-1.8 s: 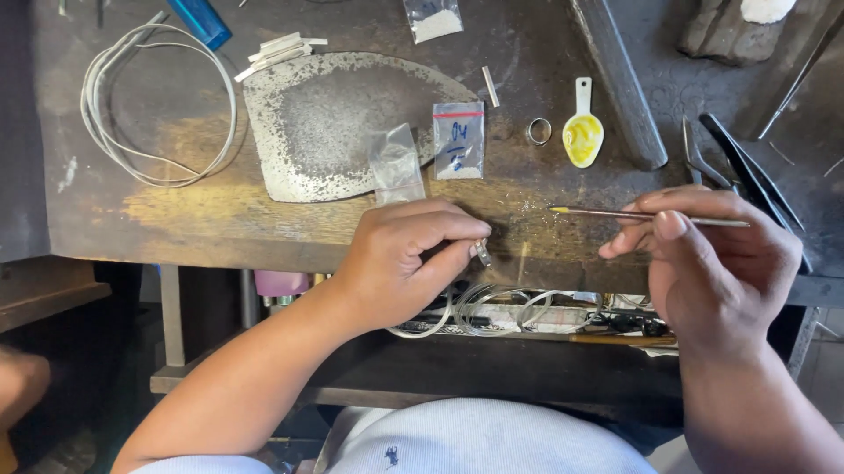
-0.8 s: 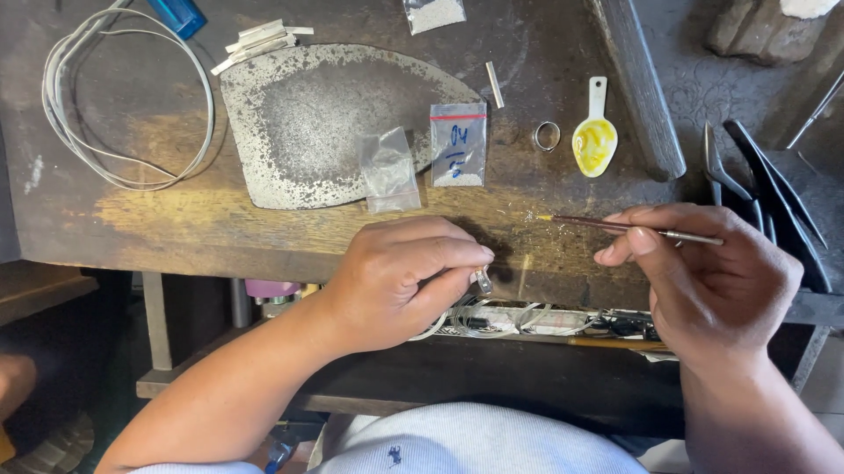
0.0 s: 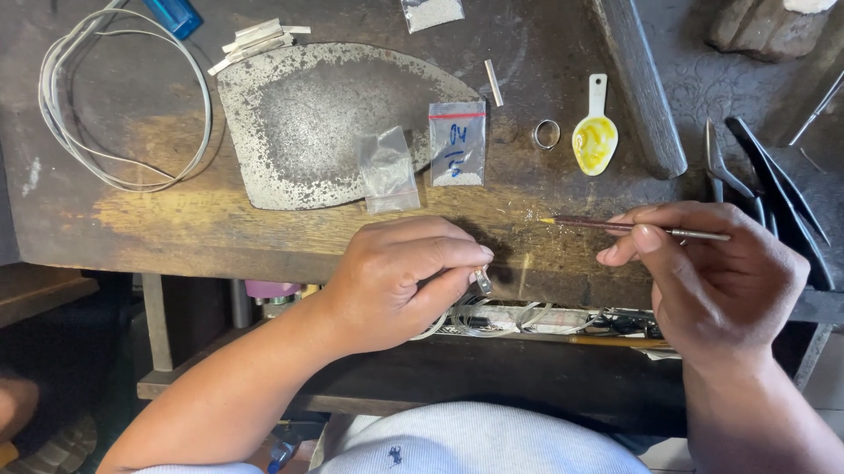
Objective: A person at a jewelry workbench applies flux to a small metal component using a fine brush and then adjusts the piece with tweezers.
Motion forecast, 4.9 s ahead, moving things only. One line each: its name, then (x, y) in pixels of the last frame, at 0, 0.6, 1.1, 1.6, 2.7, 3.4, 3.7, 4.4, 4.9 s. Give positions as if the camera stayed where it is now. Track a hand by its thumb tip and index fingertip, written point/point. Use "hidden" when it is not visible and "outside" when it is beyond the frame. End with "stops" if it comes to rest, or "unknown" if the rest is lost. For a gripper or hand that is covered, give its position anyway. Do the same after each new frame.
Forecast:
fine red-handled brush: (634, 228) (624, 265) (598, 269) (599, 269) (601, 273) (594, 275) (591, 280) (581, 284) (594, 281)
right hand: (642, 226)/(640, 216) (651, 272)/(638, 256) (616, 277)/(604, 260) (615, 278)/(602, 262) (613, 288)/(606, 263) (604, 289)/(604, 267) (606, 294)/(601, 270) (596, 299)/(590, 270) (613, 294)/(602, 266)

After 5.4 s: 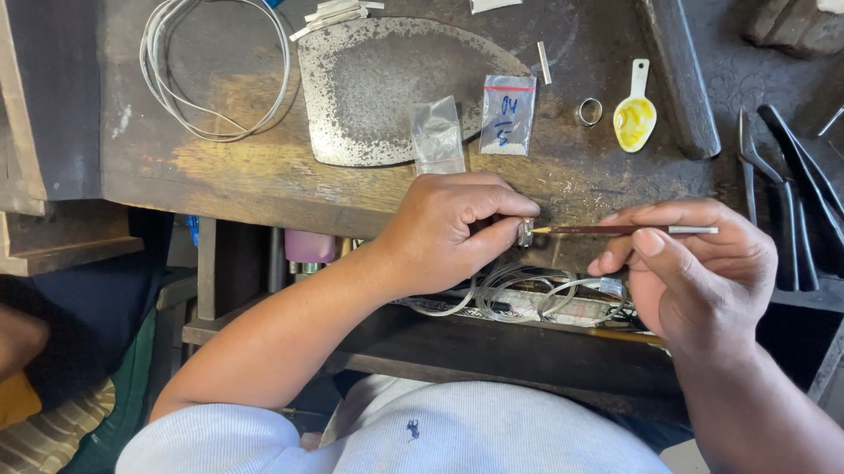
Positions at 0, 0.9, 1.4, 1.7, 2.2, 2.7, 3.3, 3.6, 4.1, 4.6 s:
small silver ring piece: (525, 233) (526, 229) (528, 231) (527, 234) (526, 233) (527, 233) (528, 227) (544, 218) stops
fine red-handled brush: (624, 230) (635, 222) (634, 223) (620, 234) (617, 233) (615, 234) (629, 230) (653, 219) (643, 219) (643, 220)
right hand: (640, 239)/(634, 225) (654, 230)/(643, 218) (653, 234)/(642, 218) (630, 244)/(627, 226) (626, 245)/(622, 224) (626, 242)/(621, 225) (646, 239)/(638, 224) (678, 229)/(663, 216) (659, 228)/(650, 217) (659, 227)/(649, 216)

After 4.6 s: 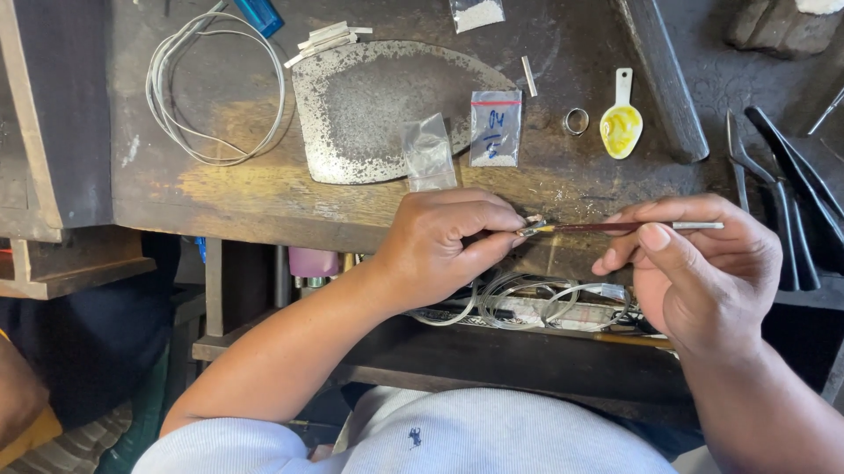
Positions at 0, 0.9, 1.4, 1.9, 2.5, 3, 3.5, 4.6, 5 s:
small silver ring piece: (533, 229) (531, 230) (533, 231) (545, 226) (522, 235) (552, 233) (540, 230) (531, 234) (531, 234)
fine red-handled brush: (630, 226) (628, 231) (843, 185) outside outside outside (763, 252) (671, 246) (672, 246)
long dark tweezers: (798, 167) (798, 167) (798, 167) (798, 167) (821, 157) outside (743, 244) (652, 242) (652, 242)
left hand: (521, 232)/(523, 233) (519, 233)/(520, 234) (518, 236)/(525, 231) (538, 234)/(554, 224) (498, 264)/(529, 229) (539, 237)/(554, 223) (528, 231)/(537, 229) (518, 236)/(523, 234) (516, 234)/(521, 232)
right hand: (646, 233)/(637, 222) (641, 238)/(634, 224) outside outside outside outside (688, 246)/(704, 227) (618, 269)/(623, 233) (619, 269)/(624, 233)

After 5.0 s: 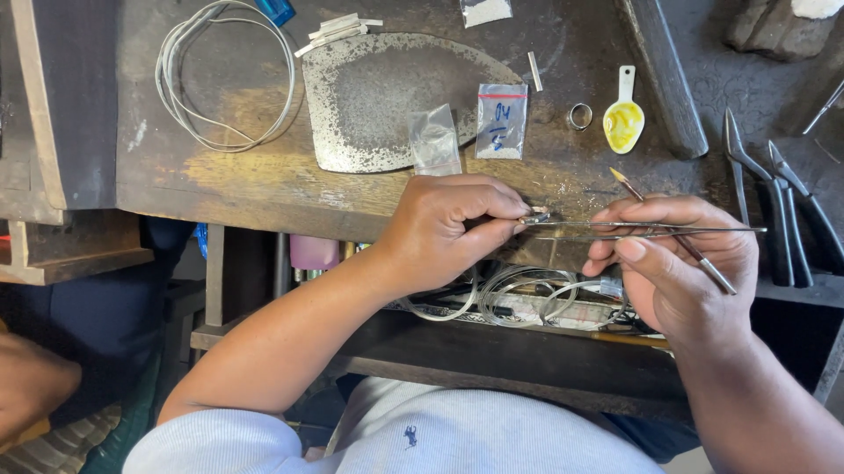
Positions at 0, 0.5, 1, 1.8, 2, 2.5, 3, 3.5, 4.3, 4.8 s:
fine red-handled brush: (673, 232) (674, 230) (677, 231) (671, 236) (667, 234) (667, 232) (671, 231) (672, 230) (693, 231) (684, 228)
long dark tweezers: (653, 230) (656, 229) (657, 229) (645, 238) (640, 237) (643, 237) (648, 235) (649, 235) (670, 235) (663, 233)
left hand: (520, 220)/(525, 218) (521, 220)/(526, 221) (521, 223)/(526, 221) (542, 226)/(525, 232) (541, 226)/(523, 228) (538, 224)/(525, 227) (539, 224)/(523, 227) (540, 223)/(523, 225) (532, 218)/(527, 218) (521, 214)/(527, 212)
right hand: (620, 254)/(626, 220) (623, 250)/(625, 218) (624, 249)/(626, 218) (631, 253)/(628, 223) (624, 252)/(619, 223) (624, 251)/(623, 221) (629, 246)/(627, 217) (630, 248)/(628, 215) (654, 249)/(650, 215) (642, 248)/(645, 219)

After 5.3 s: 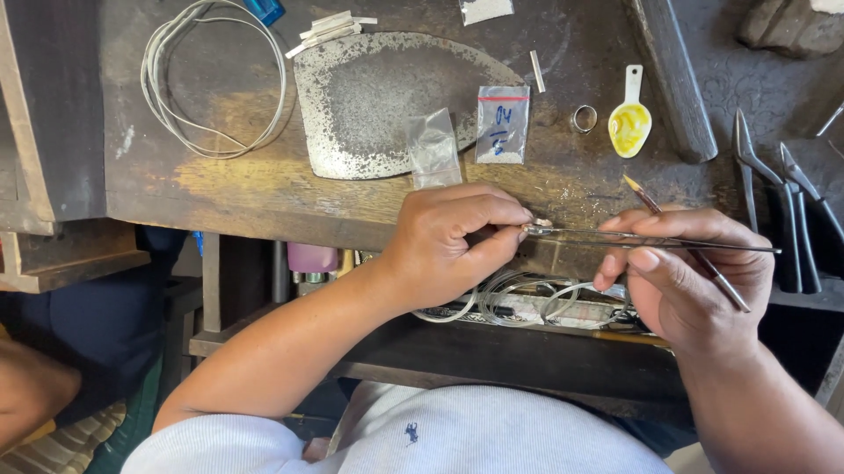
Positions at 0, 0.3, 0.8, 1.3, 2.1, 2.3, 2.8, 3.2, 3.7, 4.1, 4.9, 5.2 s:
small silver ring piece: (537, 229) (536, 229) (536, 228) (536, 229) (537, 228) (537, 229) (525, 241) stops
right hand: (637, 260)/(642, 234) (637, 260)/(640, 233) (643, 261)/(643, 234) (645, 261)/(645, 234) (638, 264)/(638, 234) (647, 264)/(645, 236) (637, 272)/(631, 246) (633, 270)/(627, 244) stops

